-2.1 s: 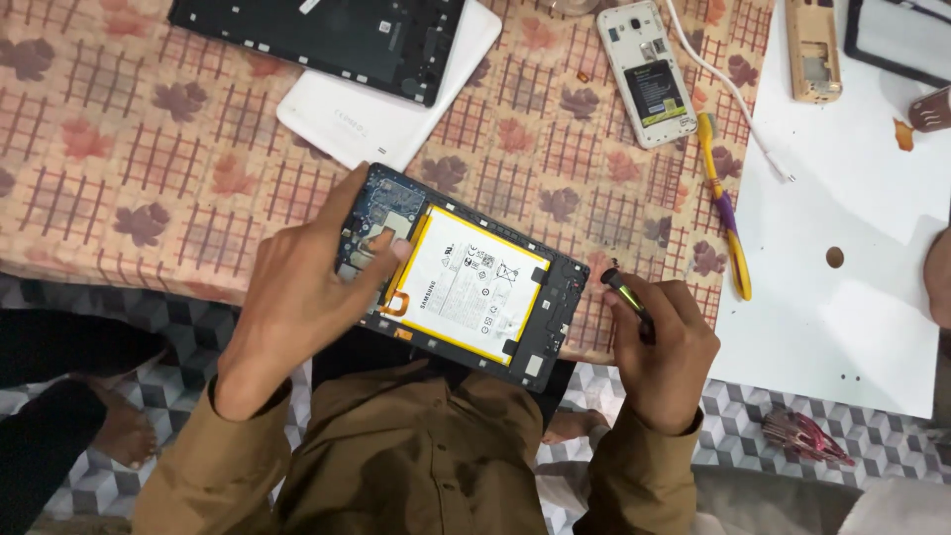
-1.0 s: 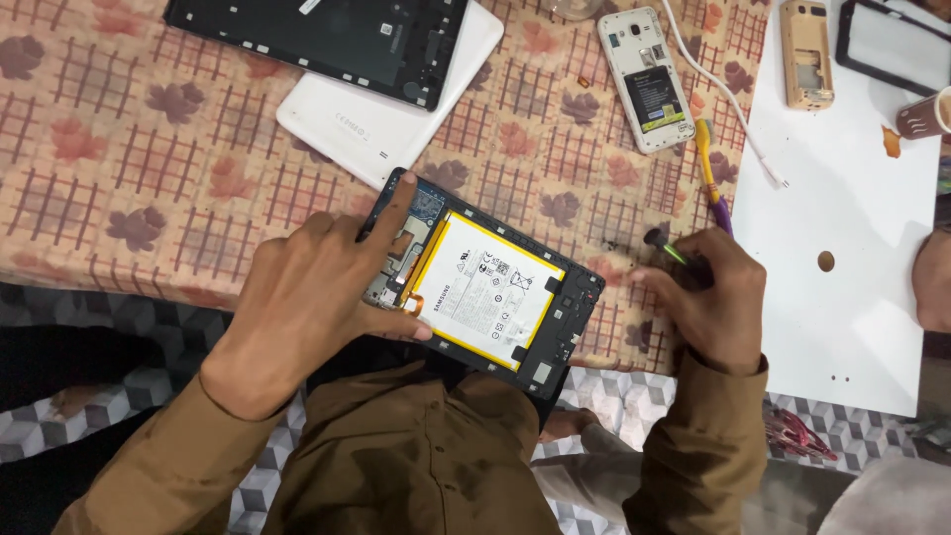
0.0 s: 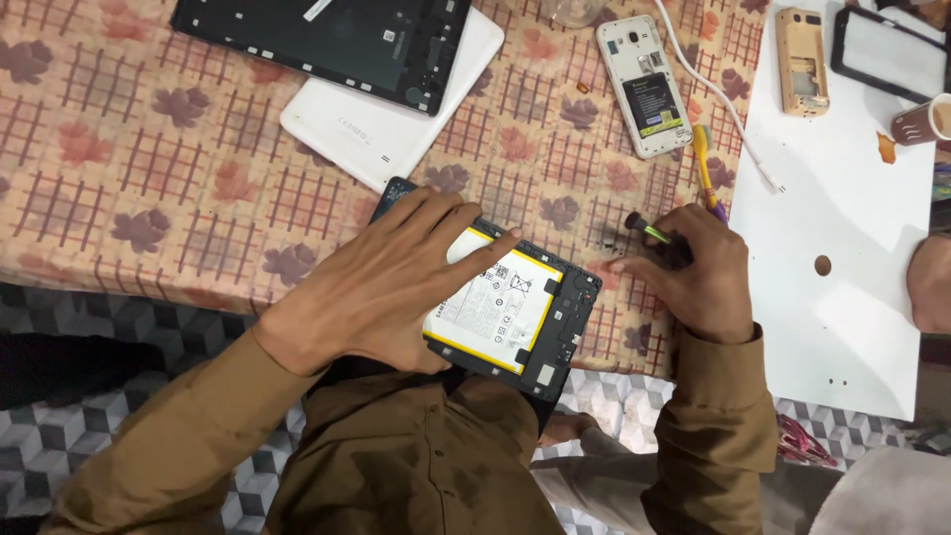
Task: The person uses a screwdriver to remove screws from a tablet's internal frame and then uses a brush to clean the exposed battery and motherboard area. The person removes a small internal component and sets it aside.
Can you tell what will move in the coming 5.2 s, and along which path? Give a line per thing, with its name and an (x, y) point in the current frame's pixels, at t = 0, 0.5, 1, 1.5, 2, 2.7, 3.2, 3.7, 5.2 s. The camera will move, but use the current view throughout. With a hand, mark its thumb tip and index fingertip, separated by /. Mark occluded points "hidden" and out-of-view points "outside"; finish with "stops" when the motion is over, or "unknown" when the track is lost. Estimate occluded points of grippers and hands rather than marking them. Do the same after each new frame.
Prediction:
black and green screwdriver: (655, 233) (641, 213) (631, 208) (646, 210) (642, 209) (743, 286) (679, 406) (624, 437) (650, 400)
left hand: (444, 368)/(510, 232) (468, 394)/(481, 239) (450, 371)/(485, 229) (450, 375)/(483, 233) (456, 378)/(475, 234) (456, 330)/(450, 236) (455, 310)/(449, 237) (451, 303)/(447, 240) (452, 301)/(445, 237)
right hand: (613, 264)/(659, 234) (600, 235)/(647, 216) (593, 224)/(641, 212) (607, 237)/(650, 218) (605, 238)/(649, 217) (732, 278)/(753, 277) (687, 399)/(721, 404) (629, 435)/(658, 438) (635, 373)/(633, 354)

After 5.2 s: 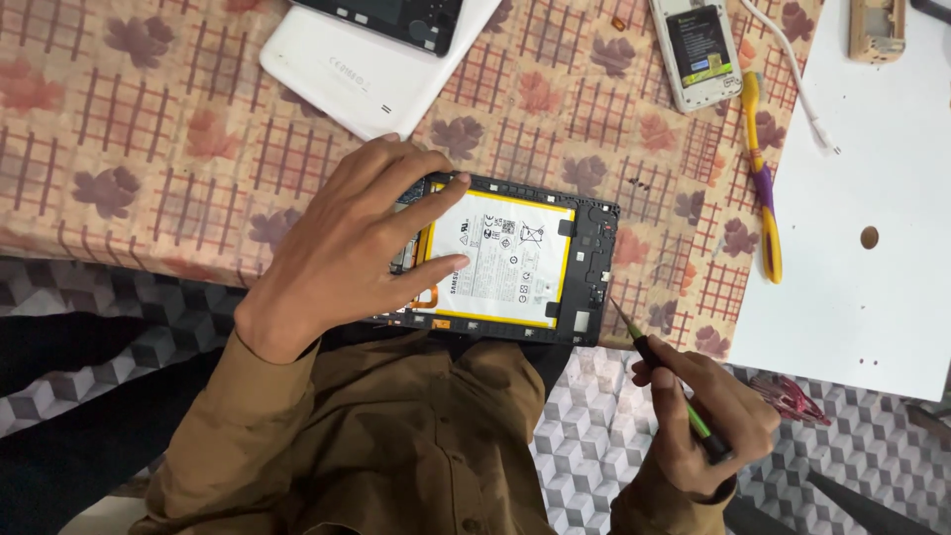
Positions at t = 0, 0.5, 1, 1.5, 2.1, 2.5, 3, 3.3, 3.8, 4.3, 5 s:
black and green screwdriver: (676, 389) (661, 377) (740, 361) (747, 314) (699, 261) (702, 265) (699, 263) (708, 274) (697, 267) (694, 266) (682, 262)
right hand: (663, 358)/(663, 335) (639, 360)/(658, 338) (718, 351)/(723, 336) (722, 299)/(864, 319) (679, 258)/(791, 242) (682, 256)/(794, 249) (682, 247)/(793, 242) (673, 271)/(785, 266) (670, 268)/(789, 251) (669, 261)/(775, 256) (655, 267)/(750, 256)

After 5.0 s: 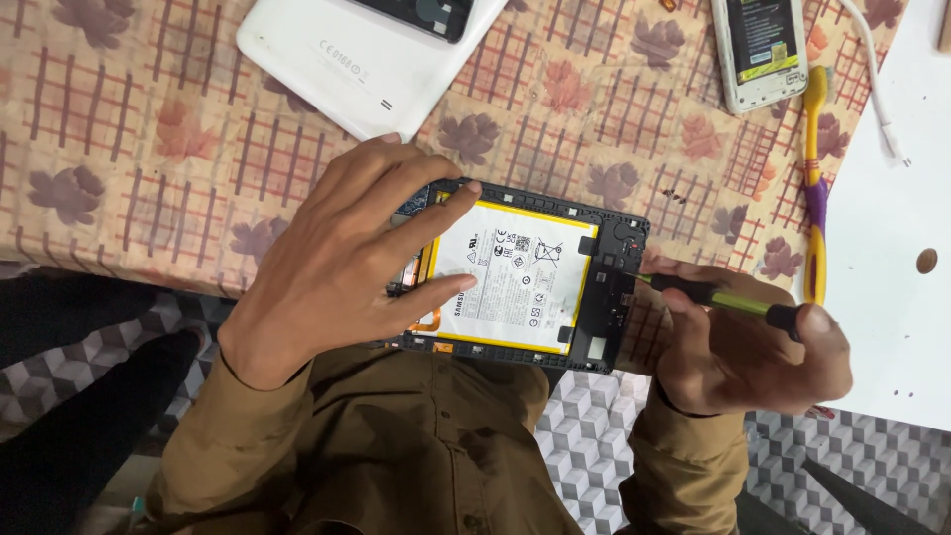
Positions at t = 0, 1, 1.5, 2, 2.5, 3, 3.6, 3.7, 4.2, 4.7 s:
black and green screwdriver: (719, 297) (723, 282) (733, 269) (740, 272) (743, 286) (740, 290) (741, 279) (740, 271) (739, 275) (760, 262)
left hand: (464, 288)/(463, 200) (496, 375)/(502, 338) (393, 225)/(420, 223) (406, 203)/(423, 179) (389, 205)/(413, 179) (352, 195)/(407, 179) (393, 194)/(395, 171) (396, 226)/(390, 188) (506, 353)/(502, 342) (440, 250)/(428, 277)
right hand: (686, 295)/(806, 306) (669, 275)/(790, 304) (661, 260)/(813, 274) (652, 266)/(824, 274) (674, 276)/(831, 279) (664, 275)/(829, 289) (684, 268)/(834, 281) (677, 269)/(821, 273) (675, 266)/(827, 272) (702, 265)/(854, 259)

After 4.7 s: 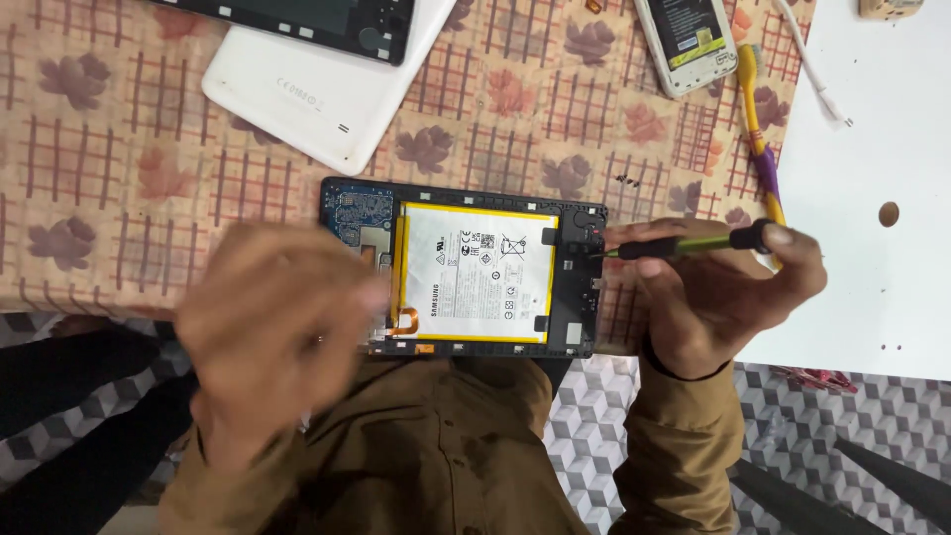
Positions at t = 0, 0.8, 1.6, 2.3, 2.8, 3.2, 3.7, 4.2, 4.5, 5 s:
opened Samsung tablet with exposed battery: (458, 269) (452, 268) (451, 272) (449, 277) (453, 293) (442, 283) (445, 276) (443, 272) (441, 277) (444, 299)
black and green screwdriver: (685, 245) (672, 252) (674, 251) (678, 246) (671, 263) (663, 258) (678, 252) (716, 250) (729, 246) (789, 166)
left hand: (377, 264)/(369, 289) (284, 193)/(313, 172) (320, 192)/(317, 179) (325, 210)/(322, 188) (299, 193)/(293, 166) (321, 212)/(316, 184) (323, 195)/(320, 181) (324, 191)/(319, 181) (324, 195)/(319, 174) (388, 221)/(380, 188)
right hand: (638, 255)/(760, 233) (625, 254)/(757, 235) (618, 253)/(747, 228) (635, 255)/(752, 236) (619, 265)/(747, 250) (614, 253)/(746, 243) (627, 249)/(762, 239) (660, 246)/(819, 237) (670, 239)/(853, 230) (722, 164)/(912, 169)

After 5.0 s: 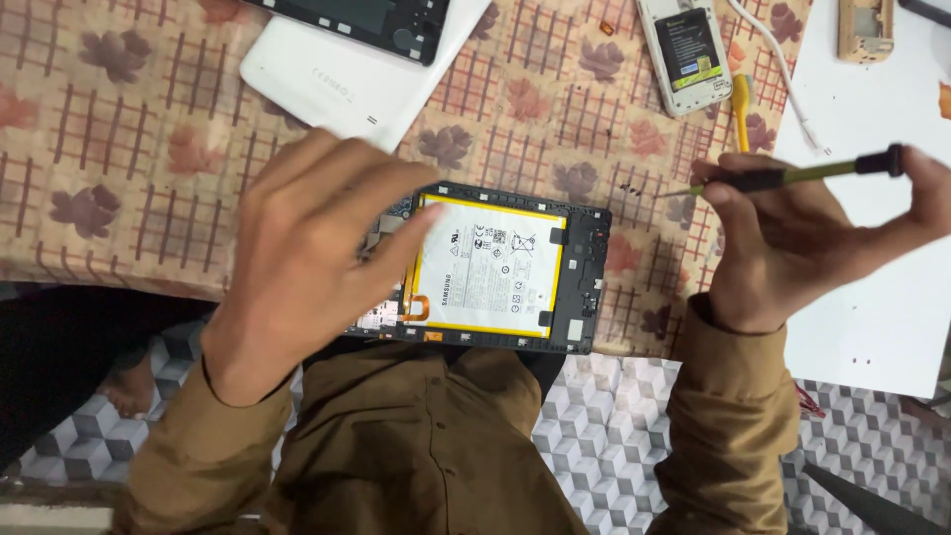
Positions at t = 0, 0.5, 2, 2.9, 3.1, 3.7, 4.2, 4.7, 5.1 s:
opened Samsung tablet with exposed battery: (471, 266) (471, 266) (471, 266) (477, 257) (478, 259) (483, 258) stops
black and green screwdriver: (788, 175) (780, 166) (794, 228) (632, 418) (591, 438) (651, 446) (693, 410) (684, 403) (671, 394)
left hand: (427, 209)/(422, 178) (646, 210)/(649, 157) (485, 162)/(477, 149) (404, 206)/(396, 169) (401, 208)/(394, 171) (407, 209)/(399, 172) stops
right hand: (726, 175)/(895, 175) (724, 167)/(905, 159) (728, 251)/(885, 235) (627, 385)/(634, 360) (575, 409)/(584, 405) (614, 426)/(648, 442) (673, 387)/(762, 433) (656, 382)/(747, 418) (629, 368)/(728, 389)

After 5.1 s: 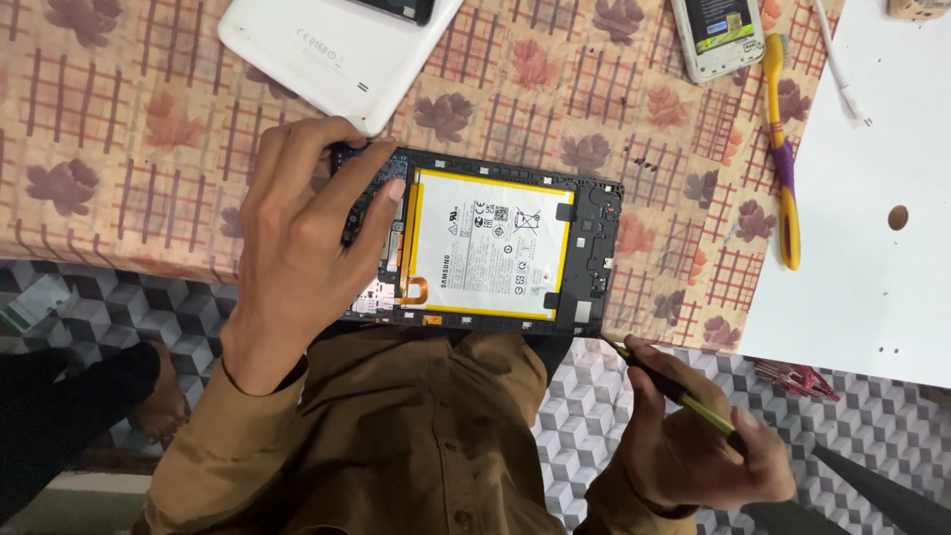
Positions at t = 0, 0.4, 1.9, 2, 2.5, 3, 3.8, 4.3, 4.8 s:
black and green screwdriver: (679, 392) (661, 391) (721, 355) (718, 356) (668, 369) (648, 363) (626, 357) (663, 361) (728, 270)
left hand: (395, 184)/(386, 143) (392, 183)/(386, 144) (416, 217)/(390, 159) (416, 217)/(390, 159) (414, 217)/(389, 158) (413, 219)/(387, 160) (395, 212)/(382, 161) stops
right hand: (634, 361)/(743, 390) (624, 377)/(716, 394) (695, 324)/(801, 348) (695, 320)/(794, 344) (644, 335)/(718, 390) (625, 327)/(680, 378) (625, 332)/(636, 381) (660, 341)/(679, 389) (723, 265)/(733, 263)

